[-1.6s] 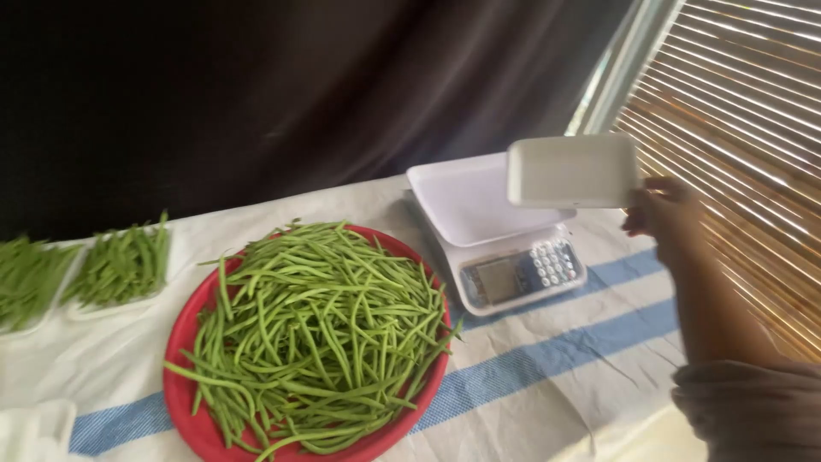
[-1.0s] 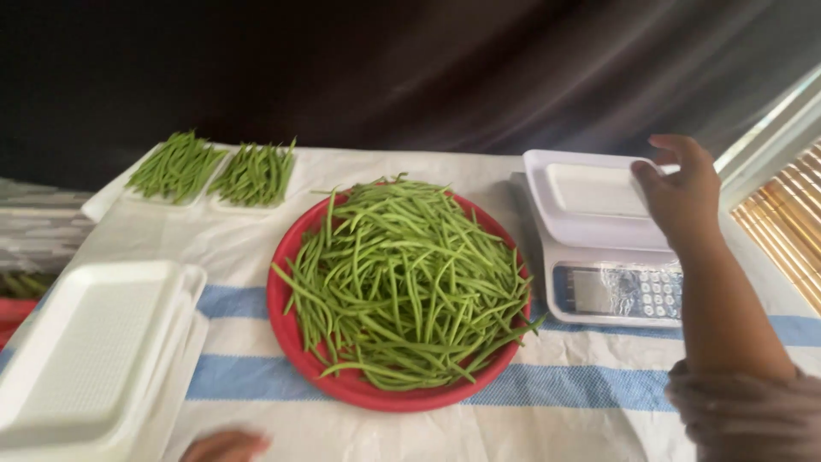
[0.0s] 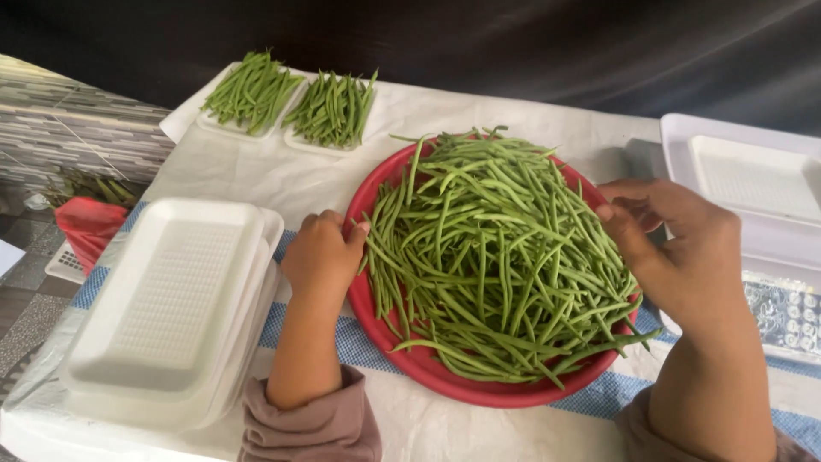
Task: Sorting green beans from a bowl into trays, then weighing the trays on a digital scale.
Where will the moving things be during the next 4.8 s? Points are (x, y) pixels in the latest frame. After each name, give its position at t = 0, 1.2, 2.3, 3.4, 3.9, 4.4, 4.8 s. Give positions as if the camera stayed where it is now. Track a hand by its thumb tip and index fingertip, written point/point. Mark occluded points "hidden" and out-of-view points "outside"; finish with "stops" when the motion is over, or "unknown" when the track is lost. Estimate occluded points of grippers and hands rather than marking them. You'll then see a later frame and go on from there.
bunch of green beans: hidden (439, 252) (426, 212) (434, 231) (421, 225) (423, 227) (434, 239)
left hand: (364, 222)/(345, 228) (414, 220)/(399, 195) (442, 229)/(440, 209) (433, 219)/(448, 217) (416, 209)/(424, 198) (420, 210)/(427, 205) (440, 226)/(449, 221)
right hand: (603, 211)/(598, 194) (508, 265)/(498, 237) (530, 233)/(525, 236) (489, 302)/(484, 295) (550, 238)/(548, 230) (503, 320)/(521, 328) (544, 245)/(539, 250)

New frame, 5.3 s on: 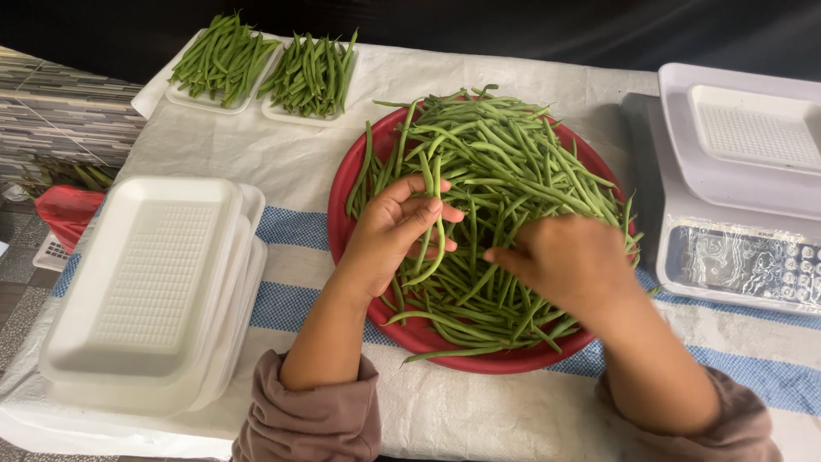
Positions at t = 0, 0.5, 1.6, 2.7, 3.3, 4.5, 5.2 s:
bunch of green beans: (434, 214) (447, 222) (403, 194) (370, 181) (356, 185) (431, 209) (430, 216)
left hand: (440, 203)/(447, 189) (458, 215)/(464, 204) (394, 171)/(406, 161) (359, 161)/(371, 145) (336, 157)/(343, 134) (429, 189)/(442, 174) (430, 201)/(444, 187)
right hand: (504, 252)/(531, 260) (489, 230)/(489, 238) (477, 254)/(472, 253) (443, 348)/(444, 348) (447, 261)/(447, 242) (484, 210)/(476, 214) (485, 213)/(467, 216)

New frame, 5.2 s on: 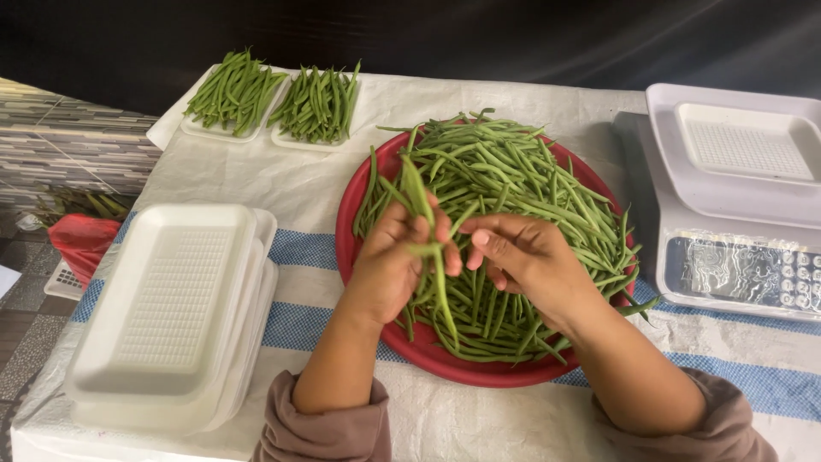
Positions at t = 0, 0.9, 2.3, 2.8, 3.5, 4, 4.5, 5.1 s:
bunch of green beans: (427, 234) (468, 255) (476, 251) (475, 248) (400, 215) (363, 212) (408, 218) (367, 199)
left hand: (427, 219)/(440, 206) (479, 245)/(492, 228) (490, 263)/(483, 243) (489, 254)/(480, 242) (418, 212)/(429, 209) (364, 195)/(373, 190) (421, 209)/(429, 206) (365, 192)/(374, 187)
right hand: (479, 229)/(462, 233) (482, 226)/(486, 227) (487, 235)/(485, 224) (492, 227)/(490, 226) (556, 186)/(558, 179) (530, 199)/(531, 180) (495, 215)/(498, 212) (441, 246)/(453, 240)

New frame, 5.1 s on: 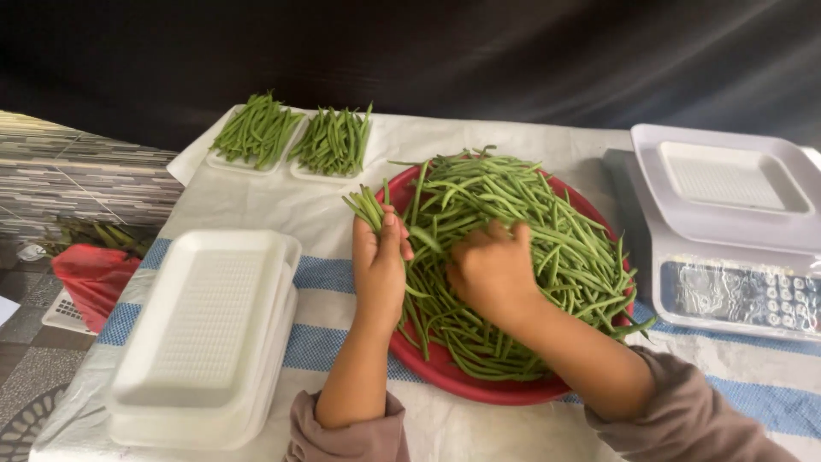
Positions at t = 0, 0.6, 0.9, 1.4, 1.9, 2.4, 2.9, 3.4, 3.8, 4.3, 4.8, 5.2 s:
bunch of green beans: (389, 223) (418, 230) (401, 234) (427, 247) (426, 246) (394, 239) (385, 236) (348, 237) (422, 242) (423, 241) (425, 244) (408, 240)
left hand: (387, 217)/(395, 213) (426, 227)/(437, 219) (402, 220)/(413, 218) (429, 227)/(441, 228) (426, 224)/(440, 227) (389, 216)/(395, 207) (380, 214)/(386, 204) (339, 221)/(345, 201) (421, 229)/(433, 210) (425, 228)/(435, 213) (423, 226)/(430, 212) (407, 222)/(409, 209)
right hand: (453, 268)/(464, 262) (439, 252)/(444, 253) (515, 197)/(509, 192) (510, 187)/(518, 177) (452, 282)/(463, 287) (489, 263)/(517, 210) (445, 322)/(425, 277) (523, 241)/(521, 234) (513, 245)/(513, 241) (499, 252)/(497, 244) (477, 240)/(476, 230) (578, 221)/(598, 223)

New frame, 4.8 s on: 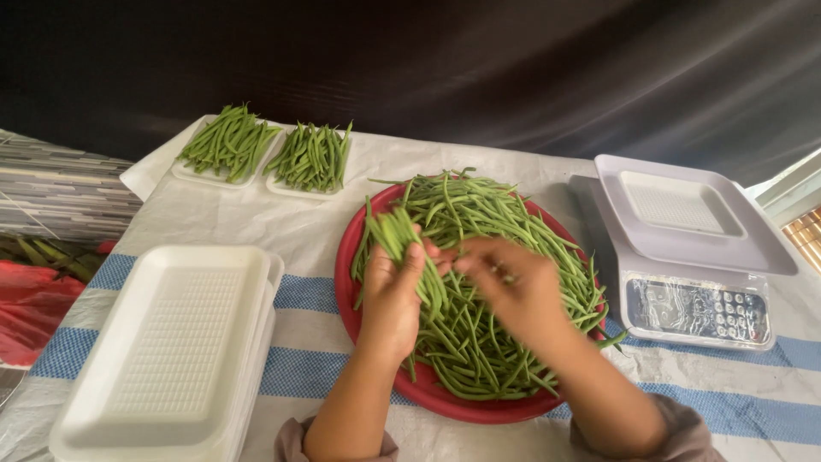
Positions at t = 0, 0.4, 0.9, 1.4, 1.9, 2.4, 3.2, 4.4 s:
bunch of green beans: (412, 259) (395, 256) (405, 258) (425, 270) (412, 262) (414, 263) (457, 276) (431, 274)
left hand: (411, 242)/(416, 228) (394, 237)/(395, 225) (408, 243)/(409, 230) (430, 252)/(433, 241) (413, 243)/(416, 229) (415, 245)/(418, 230) (451, 269)/(453, 246) (435, 257)/(442, 246)
right hand: (465, 255)/(464, 246) (555, 238)/(573, 241) (443, 291)/(447, 275) (523, 251)/(540, 252) (454, 301)/(454, 294) (484, 255)/(476, 260) (466, 271)/(472, 264) (507, 265)/(501, 246)

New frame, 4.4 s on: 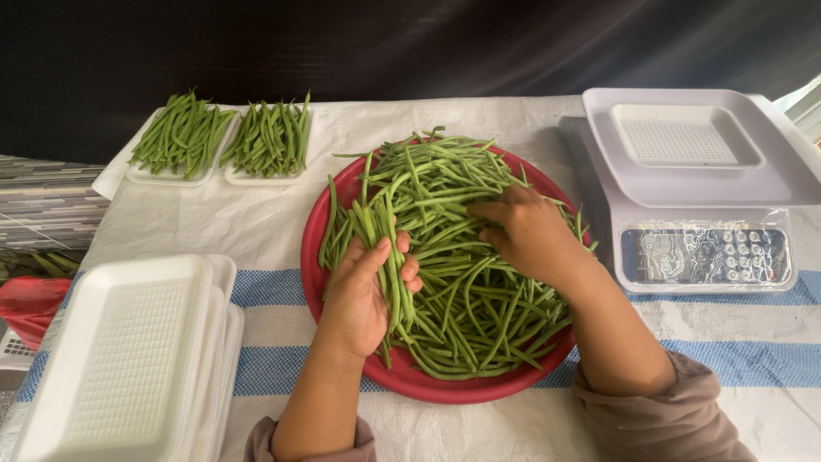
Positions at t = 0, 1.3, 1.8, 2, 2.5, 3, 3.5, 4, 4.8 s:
bunch of green beans: (386, 261) (385, 253) (391, 248) (394, 248) (421, 263) (406, 268) (329, 250) (306, 255) (314, 254)
left hand: (388, 242)/(397, 227) (388, 239)/(390, 215) (395, 241)/(391, 219) (411, 247)/(396, 217) (435, 265)/(436, 242) (418, 257)/(424, 238) (324, 224)/(325, 198) (292, 225)/(292, 195) (305, 229)/(307, 196)
right hand: (482, 234)/(474, 214) (449, 253)/(439, 244) (425, 275)/(423, 267) (424, 275)/(426, 269) (452, 226)/(442, 204) (454, 230)/(444, 202) (424, 372)/(419, 300) (434, 355)/(404, 293) (472, 221)/(481, 172)

